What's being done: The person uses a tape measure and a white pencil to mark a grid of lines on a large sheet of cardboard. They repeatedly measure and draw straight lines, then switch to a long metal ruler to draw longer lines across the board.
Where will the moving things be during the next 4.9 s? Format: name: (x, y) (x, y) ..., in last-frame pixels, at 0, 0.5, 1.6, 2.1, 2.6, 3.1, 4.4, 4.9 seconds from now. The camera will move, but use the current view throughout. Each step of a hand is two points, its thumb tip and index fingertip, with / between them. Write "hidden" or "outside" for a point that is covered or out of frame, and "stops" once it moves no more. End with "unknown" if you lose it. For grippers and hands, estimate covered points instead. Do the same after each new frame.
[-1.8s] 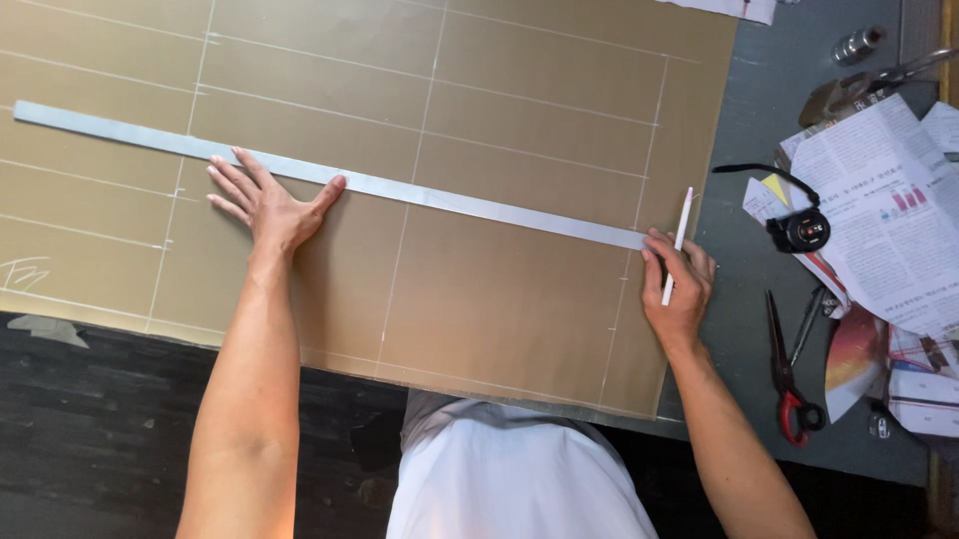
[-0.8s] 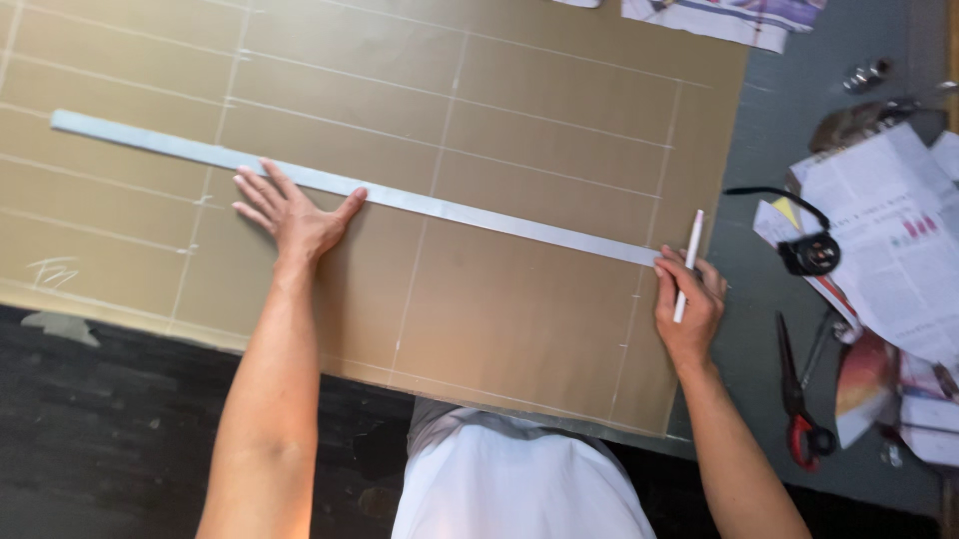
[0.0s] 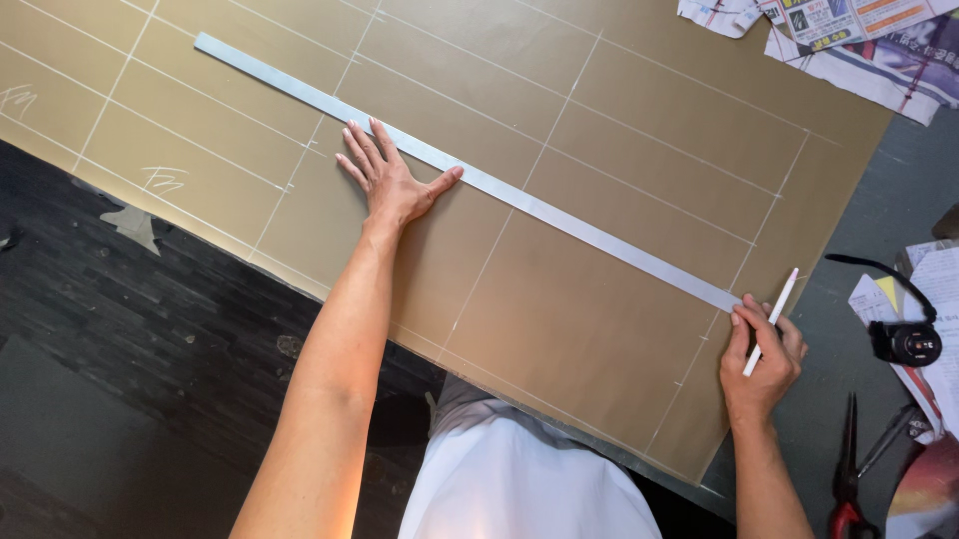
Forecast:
long metal ruler: (489, 184) (486, 183) (472, 186) (459, 178) (449, 205) (450, 214) (443, 208) (451, 214)
white pencil: (770, 322) (613, 212) (554, 179) (799, 296) (756, 340) (743, 356) (737, 355) (736, 352)
left hand: (462, 174)/(363, 119) (466, 178)/(366, 125) (458, 182)/(354, 132) (445, 173)/(346, 122) (427, 206)/(331, 154) (424, 212)/(332, 154) (431, 211)/(337, 154) (431, 216)/(335, 159)
right hand: (736, 318)/(739, 309) (614, 210)/(601, 196) (545, 176)/(540, 181) (787, 287)/(774, 269) (714, 340)/(736, 324) (708, 351)/(723, 339) (703, 353)/(714, 341) (705, 347)/(712, 337)

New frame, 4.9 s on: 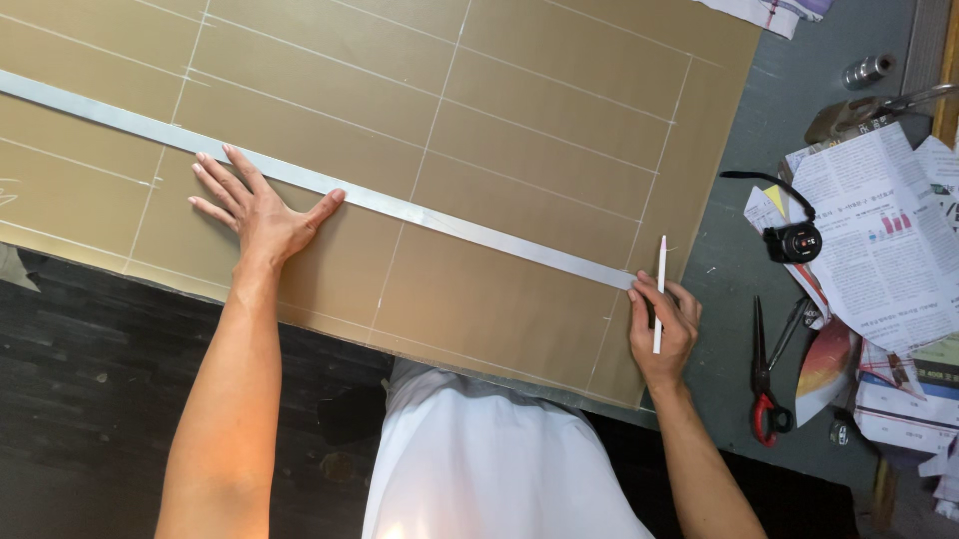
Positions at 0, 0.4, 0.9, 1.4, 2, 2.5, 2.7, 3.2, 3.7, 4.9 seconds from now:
long metal ruler: (366, 198) (362, 192) (367, 192) (368, 194) (341, 199) (363, 207) (361, 207) (355, 214) (366, 214) (363, 217)
white pencil: (659, 293) (658, 295) (661, 294) (501, 214) (239, 136) (505, 215) (680, 282) (671, 284) (672, 312) (668, 327)
left hand: (345, 202)/(222, 152) (347, 191)/(220, 142) (351, 191)/(225, 142) (356, 197)/(224, 150) (357, 205)/(224, 165) (352, 209)/(225, 166) (351, 208)/(220, 160) (342, 217)/(219, 168) (334, 220)/(211, 169) (345, 221)/(223, 169)
right hand: (632, 293)/(637, 283) (630, 293)/(636, 282) (635, 294)/(639, 281) (499, 213)/(486, 199) (225, 132)/(222, 133) (494, 216)/(494, 223) (666, 281)/(655, 274) (638, 287)/(634, 263) (616, 307)/(628, 286) (612, 315)/(619, 299)

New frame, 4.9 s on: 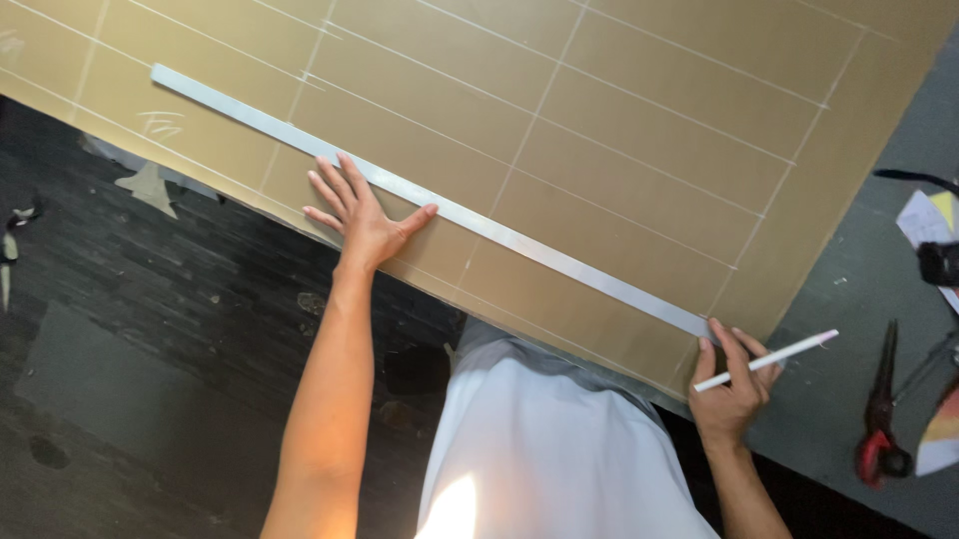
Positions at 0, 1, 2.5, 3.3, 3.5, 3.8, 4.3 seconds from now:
long metal ruler: (453, 213) (450, 216) (445, 233) (447, 229) (447, 221) (445, 238) (444, 250)
white pencil: (766, 361) (761, 354) (464, 214) (768, 359) (776, 353) (719, 322) (689, 347)
left hand: (435, 213)/(331, 157) (432, 218)/(325, 164) (445, 234)/(325, 185) (437, 230)/(325, 172) (436, 228)/(322, 172) (434, 234)/(323, 181) (410, 220)/(354, 196)
right hand: (700, 338)/(711, 322) (696, 333)/(706, 321) (462, 214)/(449, 206) (744, 348)/(730, 335) (762, 351)/(749, 337) (670, 349)/(678, 320) (645, 374)/(649, 368)

